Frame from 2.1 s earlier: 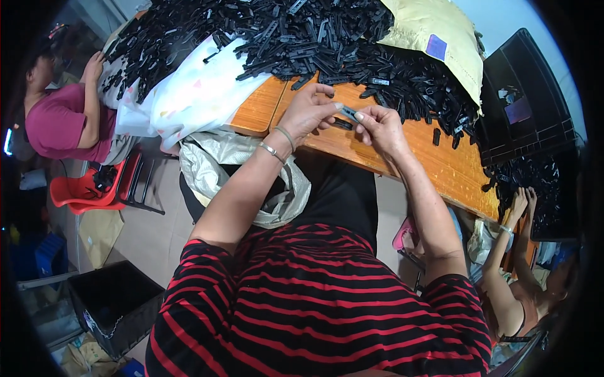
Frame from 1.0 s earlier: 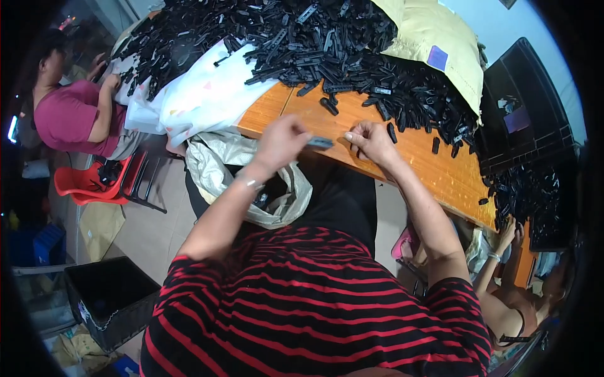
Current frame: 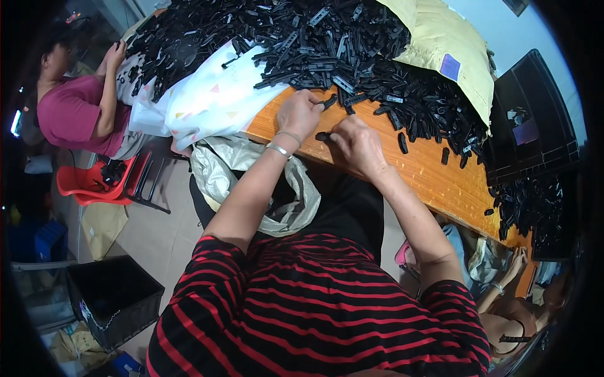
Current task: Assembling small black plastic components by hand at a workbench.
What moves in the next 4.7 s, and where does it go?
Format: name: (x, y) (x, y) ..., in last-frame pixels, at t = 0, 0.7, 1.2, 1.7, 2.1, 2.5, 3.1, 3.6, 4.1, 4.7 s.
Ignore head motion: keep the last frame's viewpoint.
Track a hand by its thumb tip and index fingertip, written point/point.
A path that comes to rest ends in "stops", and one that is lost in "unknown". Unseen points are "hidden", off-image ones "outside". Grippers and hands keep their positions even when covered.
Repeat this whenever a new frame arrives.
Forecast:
long black plastic strip: (327, 102) (329, 131) (330, 132) hidden hidden hidden hidden hidden hidden hidden
long black plastic strip: (343, 84) (343, 84) (343, 84) (343, 84) (341, 84) (353, 104) (351, 135) (350, 132) hidden hidden
short black plastic cap: (403, 142) (403, 142) (403, 142) (402, 139) (357, 141) (347, 137) (349, 139) (349, 135) hidden hidden
left hand: (320, 105)/(314, 101) (325, 127)/(321, 125) (323, 128)/(313, 127) (275, 152)/(271, 148) (348, 102)/(340, 97) (344, 110)/(338, 106) (345, 128)/(340, 127) (342, 127)/(330, 125) (307, 132)/(307, 124) (338, 115)/(339, 110)
right hand: (336, 134)/(338, 128) (335, 128)/(344, 133) (330, 129)/(347, 135) (396, 142)/(407, 135) (364, 142)/(368, 139) (366, 117)/(368, 112) (358, 132)/(361, 138) (354, 130)/(362, 137) (391, 120)/(398, 117) (370, 135)/(375, 124)

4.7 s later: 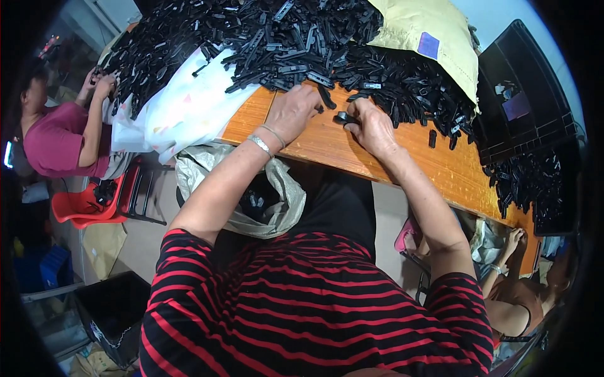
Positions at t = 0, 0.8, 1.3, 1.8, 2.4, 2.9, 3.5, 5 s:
long black plastic strip: (318, 107) (313, 101) (331, 128) (329, 134) (314, 149) hidden hidden hidden
short black plastic cap: (341, 121) (325, 131) (326, 138) (327, 139) (313, 153) hidden hidden hidden
long black plastic strip: hidden hidden (283, 93) (283, 93) (283, 93) (285, 95) (323, 113) hidden
short black plastic cap: (347, 116) (344, 120) (344, 120) (344, 120) (344, 120) (333, 124) (327, 130) hidden
left hand: (314, 110)/(314, 104) (309, 104)/(306, 100) (328, 122)/(326, 117) (323, 125)/(315, 124) (302, 143)/(295, 141) (278, 93)/(284, 86) (322, 115)/(319, 108) (325, 99)/(326, 96)
right hand: (350, 126)/(354, 114) (331, 130)/(332, 125) (336, 123)/(335, 119) (335, 129)/(340, 134) (330, 141)/(343, 143) (337, 129)/(343, 120) (335, 109)/(337, 112) (360, 106)/(360, 99)

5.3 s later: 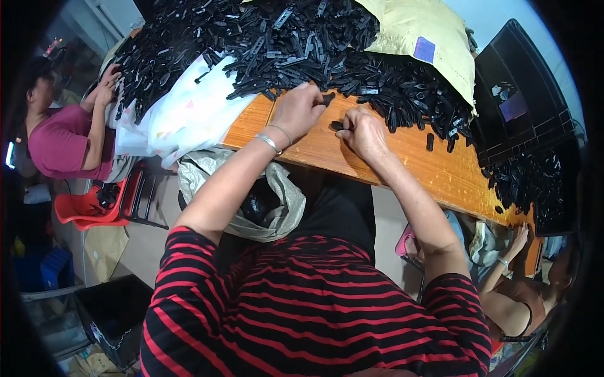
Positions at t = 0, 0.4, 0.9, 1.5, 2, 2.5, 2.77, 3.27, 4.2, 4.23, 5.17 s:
long black plastic strip: (324, 102) (337, 117) (340, 128) (324, 150) hidden hidden hidden hidden hidden hidden hidden
short black plastic cap: (338, 125) (336, 130) (338, 132) (323, 154) hidden hidden hidden hidden hidden hidden hidden
long black plastic strip: hidden (323, 101) (323, 101) (323, 101) (323, 101) (324, 103) (322, 116) (331, 130) (333, 138) (331, 137) hidden
short black plastic cap: hidden hidden hidden hidden (359, 118) (342, 125) (324, 137) (329, 138) (335, 141) (332, 141) hidden
short black plastic cap: hidden hidden hidden hidden hidden hidden (341, 125) (341, 125) (341, 125) (341, 125) (344, 138)
left hand: (321, 105)/(319, 101) (330, 106)/(326, 108) (334, 117)/(328, 117) (311, 140)/(304, 140) (285, 148)/(281, 144) (319, 103)/(314, 101) (322, 112)/(316, 117) (325, 118)/(320, 118) (327, 129)/(318, 129) (327, 129)/(318, 130) (305, 101)/(301, 90)
right hand: (342, 133)/(350, 125) (345, 118)/(344, 119) (346, 125)/(351, 130) (352, 138)/(362, 143) (371, 117)/(381, 106) (352, 122)/(360, 122) (331, 141)/(336, 135) (339, 128)/(341, 133) (339, 134)/(349, 141) (338, 133)/(349, 140) (342, 124)/(345, 121)

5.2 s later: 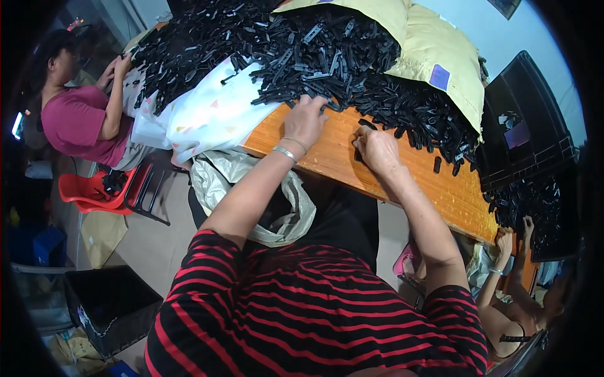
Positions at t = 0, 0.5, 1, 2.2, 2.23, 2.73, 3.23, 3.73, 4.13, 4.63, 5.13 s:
long black plastic strip: (331, 106) (331, 117) (328, 130) (336, 149) (337, 149) (327, 164) hidden hidden hidden hidden hidden
short black plastic cap: (359, 153) (346, 151) (333, 149) (334, 154) (335, 154) (326, 168) hidden hidden hidden hidden hidden
long black plastic strip: hidden (353, 154) (354, 133) (354, 133) (354, 133) (354, 133) (364, 141) (340, 138) (319, 136) stops
short black plastic cap: (368, 124) (368, 124) (368, 124) (368, 124) (368, 124) (368, 124) (366, 123) (355, 130) (345, 137) (341, 136) (336, 141)
left hand: (325, 115)/(322, 104) (322, 113)/(320, 109) (323, 127)/(328, 125) (332, 141)/(327, 139) (331, 141)/(326, 140) (315, 157)/(307, 153) (358, 137)/(360, 131) (331, 148)/(327, 137) (324, 145)/(317, 138) stops
right hand: (357, 140)/(361, 137) (362, 159)/(357, 146) (340, 155)/(345, 148) (344, 146)/(349, 151) (343, 146)/(349, 150) (341, 155)/(352, 160) (369, 126)/(373, 121) (371, 128)/(364, 121) (353, 141)/(346, 131) (348, 143)/(345, 136) (336, 146)/(340, 138)

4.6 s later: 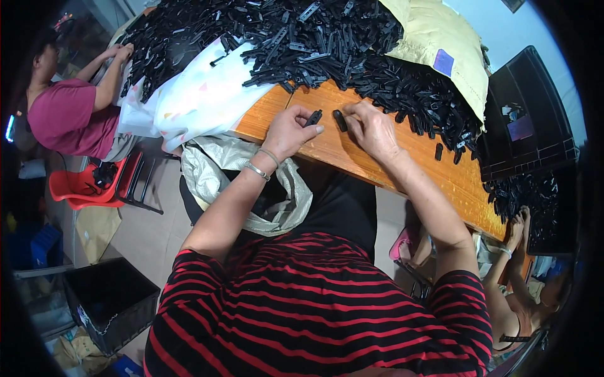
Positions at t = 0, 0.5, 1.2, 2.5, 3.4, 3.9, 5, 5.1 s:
long black plastic strip: (312, 119) (316, 122) (311, 122) (320, 122) (323, 113) (325, 118) (281, 177) (262, 187)
short black plastic cap: (340, 120) (333, 125) (325, 124) (319, 129) (323, 121) (324, 122) (281, 179) (261, 190)
left hand: (320, 129)/(312, 120) (321, 131)/(316, 120) (313, 131)/(309, 121) (313, 117)/(307, 114) (313, 116)/(315, 108) (315, 112)/(310, 112) (272, 170)/(269, 169) (250, 183)/(248, 182)
right hand: (347, 127)/(344, 120) (333, 130)/(337, 122) (330, 127)/(333, 118) (331, 121)/(336, 126) (335, 110)/(339, 115) (332, 112)/(338, 117) (406, 137)/(414, 138) (433, 145)/(442, 144)

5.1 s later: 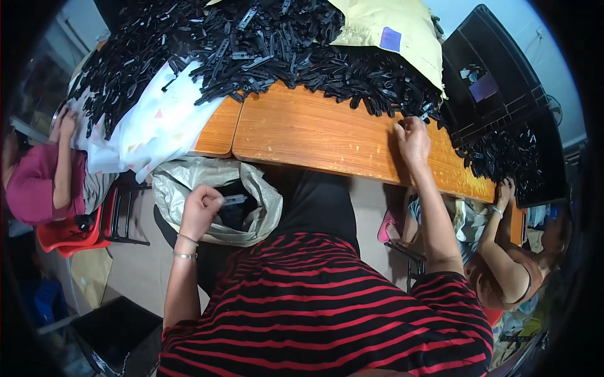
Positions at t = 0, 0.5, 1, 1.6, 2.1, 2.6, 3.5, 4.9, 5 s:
long black plastic strip: hidden hidden hidden hidden hidden (235, 120) (241, 120) (285, 130) (281, 139)
short black plastic cap: hidden hidden hidden hidden (318, 101) (334, 113) (278, 137) (284, 134) (281, 143)
bunch of black plastic parts: hidden (231, 81) (235, 78) (265, 94) (261, 99) (255, 100) stops
left hand: (221, 198)/(218, 198) (226, 189)/(224, 185) (254, 93)/(245, 64) (276, 107)/(280, 87) (259, 112)/(255, 90) (228, 119)/(229, 112) (247, 122)/(242, 118) (277, 124)/(266, 126) (270, 133)/(259, 135)
right hand: (396, 123)/(405, 120) (354, 105)/(355, 95) (317, 104)/(318, 88) (322, 95)/(319, 85) (329, 99)/(328, 93) (342, 115)/(341, 103) (286, 133)/(286, 126) (286, 127)/(300, 133) (287, 133)/(300, 137)

